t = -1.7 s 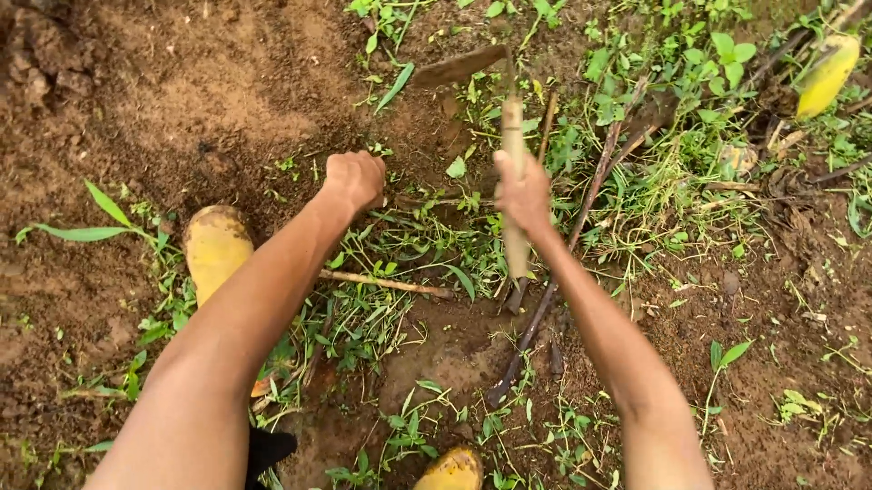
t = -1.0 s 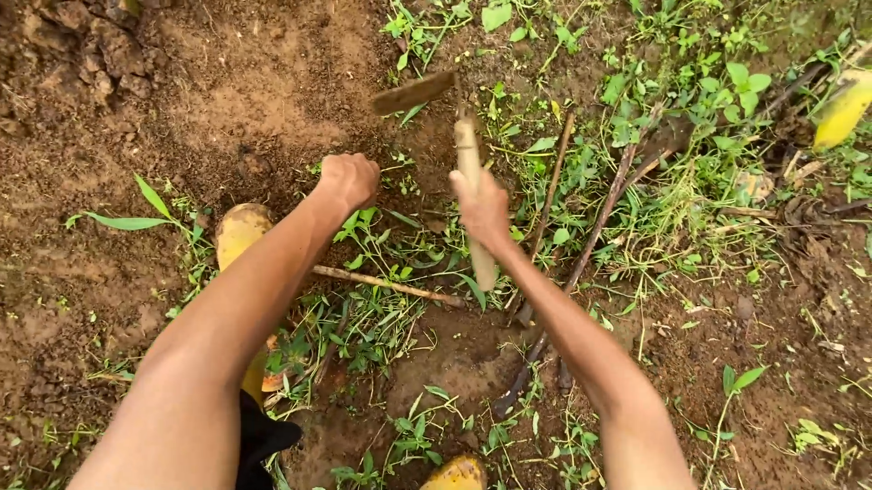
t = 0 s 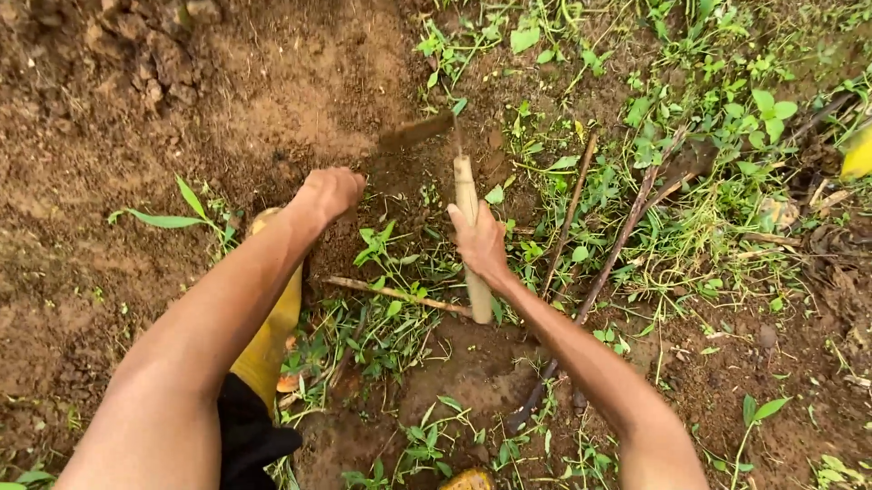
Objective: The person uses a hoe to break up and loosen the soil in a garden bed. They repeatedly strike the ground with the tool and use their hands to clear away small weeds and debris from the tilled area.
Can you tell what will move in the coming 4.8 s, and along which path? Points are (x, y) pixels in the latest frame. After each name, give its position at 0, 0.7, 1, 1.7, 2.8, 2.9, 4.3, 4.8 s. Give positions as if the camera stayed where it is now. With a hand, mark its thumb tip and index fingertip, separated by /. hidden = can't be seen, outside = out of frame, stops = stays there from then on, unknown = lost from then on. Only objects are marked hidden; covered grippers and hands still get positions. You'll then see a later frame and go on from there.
small hand hoe with wooden handle: (465, 186) (411, 185) (412, 156) (395, 134) (378, 132) (381, 207) (412, 244) (342, 133)
left hand: (353, 189)/(346, 199) (336, 214)/(322, 214) (345, 238)/(328, 228) (346, 254)/(338, 248) (350, 258)/(336, 252) (348, 259)/(334, 251) (332, 258)/(319, 266) (305, 279)/(296, 283)
right hand: (452, 207)/(458, 215) (404, 214)/(421, 213) (404, 183)/(414, 188) (386, 165)/(390, 172) (368, 161)/(371, 161) (379, 220)/(392, 222) (416, 274)/(429, 266) (353, 174)/(370, 165)

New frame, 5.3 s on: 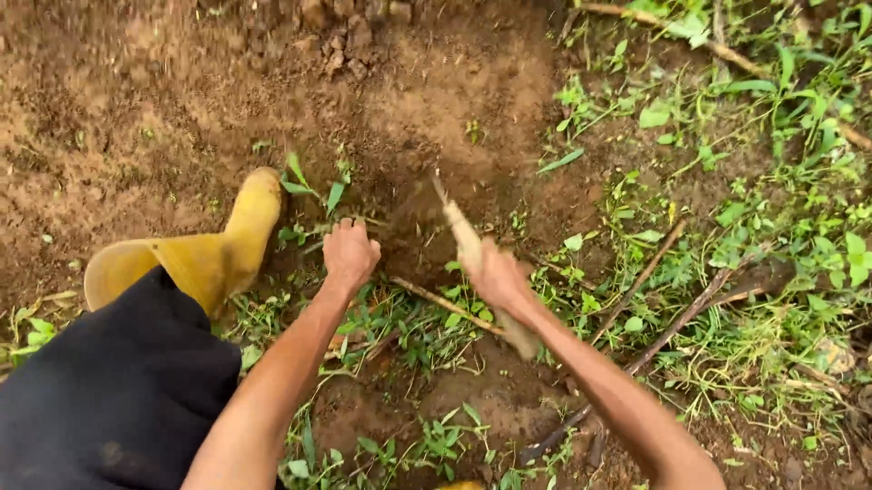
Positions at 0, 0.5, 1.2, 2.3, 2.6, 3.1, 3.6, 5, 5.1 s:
small hand hoe with wooden handle: (463, 234) (380, 164) (437, 147) (454, 247) (475, 210) (523, 196) (517, 220) (547, 280) (568, 261)
weed with long pointed leaves: (308, 188) (308, 188) (273, 225) hidden hidden hidden hidden hidden hidden
leafy green seedling: (474, 255) (474, 255) (474, 255) (474, 255) (474, 255) (474, 255) (474, 255) (513, 385) (523, 407)
left hand: (370, 242)/(358, 231) (358, 292)/(346, 289) (352, 254)/(333, 254) (410, 242)/(409, 234) (400, 278)/(384, 254) (393, 285)/(377, 265) (437, 257)/(414, 223) (424, 296)/(407, 283) (426, 285)/(405, 275)
right hand: (469, 267)/(477, 263) (370, 194)/(391, 185) (434, 175)/(437, 183) (460, 275)/(468, 279) (475, 242)/(483, 245) (509, 217)/(516, 225) (509, 247)/(518, 253) (556, 303)/(566, 295) (568, 289)/(582, 278)

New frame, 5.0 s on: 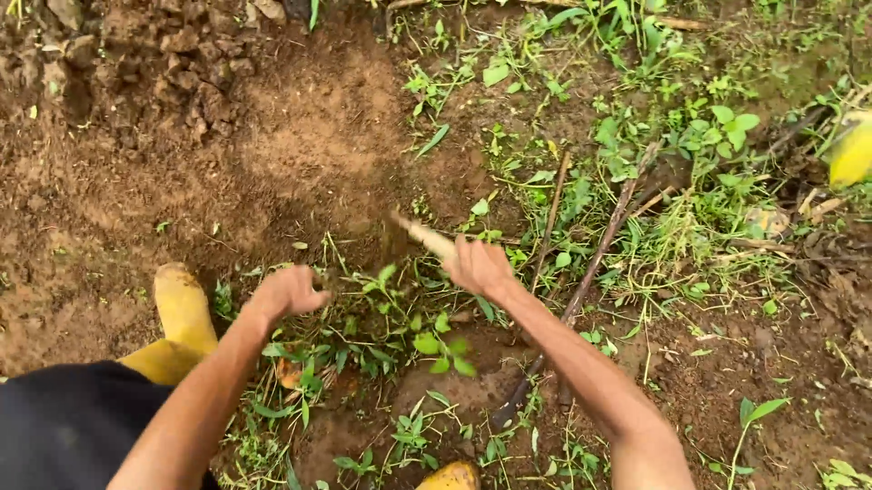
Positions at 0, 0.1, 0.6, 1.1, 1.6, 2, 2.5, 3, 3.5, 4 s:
small hand hoe with wooden handle: (433, 241) (443, 218) (491, 202) (557, 100) (527, 41) (507, 64) (503, 91) (503, 25) (473, 76) (457, 50)
leafy green seedling: (444, 348) (460, 365) (460, 365) hidden hidden hidden hidden hidden hidden hidden
left hand: (328, 296)/(316, 292) (329, 287)/(314, 286) (418, 190)/(396, 193) (441, 192)/(434, 196) (465, 141)/(461, 154) (439, 111)/(427, 100) (437, 92)/(438, 100) (441, 153)/(431, 152) (424, 130)/(413, 136) (418, 111)/(401, 108)
right hand: (446, 258)/(459, 249) (450, 241)/(465, 228) (482, 229)/(496, 229) (543, 129)/(547, 137) (514, 67)/(532, 81) (497, 89)/(520, 93) (509, 117)/(520, 117) (491, 53)/(499, 58) (472, 105)/(492, 93) (463, 87)/(475, 79)

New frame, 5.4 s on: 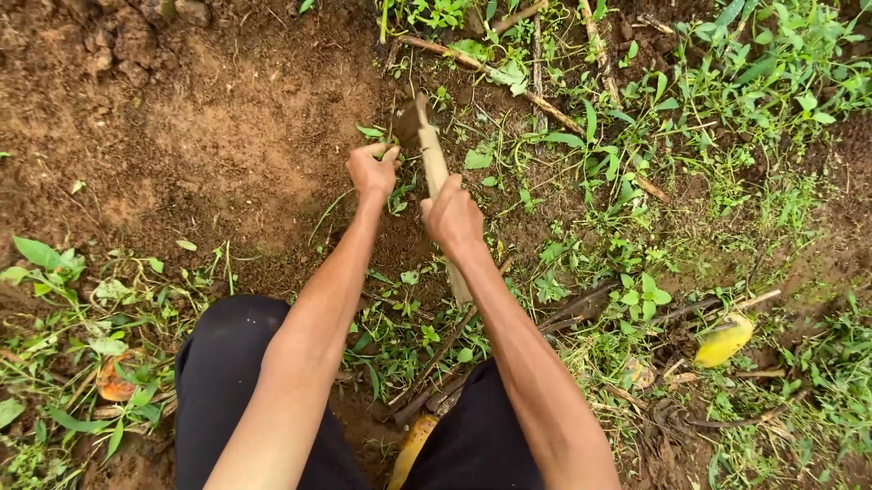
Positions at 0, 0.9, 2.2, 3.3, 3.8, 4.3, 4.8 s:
small hand hoe with wooden handle: (435, 163) (446, 202) (422, 225) (404, 289) (412, 311) (495, 251) (465, 272)
left hand: (394, 149)/(385, 145) (362, 194)/(361, 196) (384, 217)/(372, 197) (333, 229)/(331, 212) (364, 226)/(364, 215) (428, 200)/(425, 190) (412, 208)/(403, 196)
right hand: (432, 207)/(443, 196) (427, 233)/(452, 230) (405, 262)/(425, 253) (386, 305)/(387, 313) (394, 328)/(396, 337) (470, 258)/(469, 264) (445, 287)/(442, 297)

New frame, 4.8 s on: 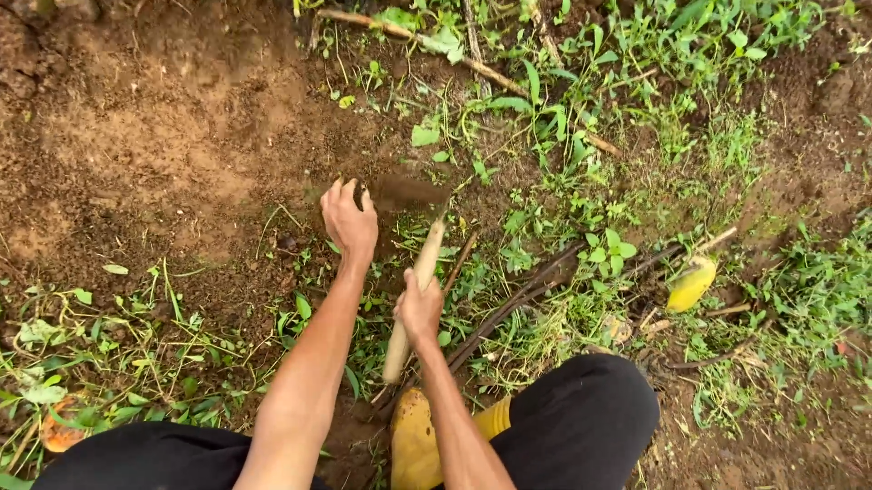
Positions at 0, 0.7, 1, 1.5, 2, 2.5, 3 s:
small hand hoe with wooden handle: (429, 252) (447, 245) (466, 216) (432, 263) (418, 241) (426, 248) (426, 255)
left hand: (364, 194)/(353, 183) (377, 218)/(372, 204) (395, 217)/(391, 209) (402, 213)/(395, 202) (372, 210)/(364, 202) (376, 214)/(371, 210) (374, 225)/(370, 219)
right hand: (410, 271)/(409, 281) (429, 260)/(425, 271) (445, 233)/(443, 244) (411, 279)/(410, 291) (397, 259)/(396, 264) (405, 273)/(409, 278) (391, 276)/(404, 281)

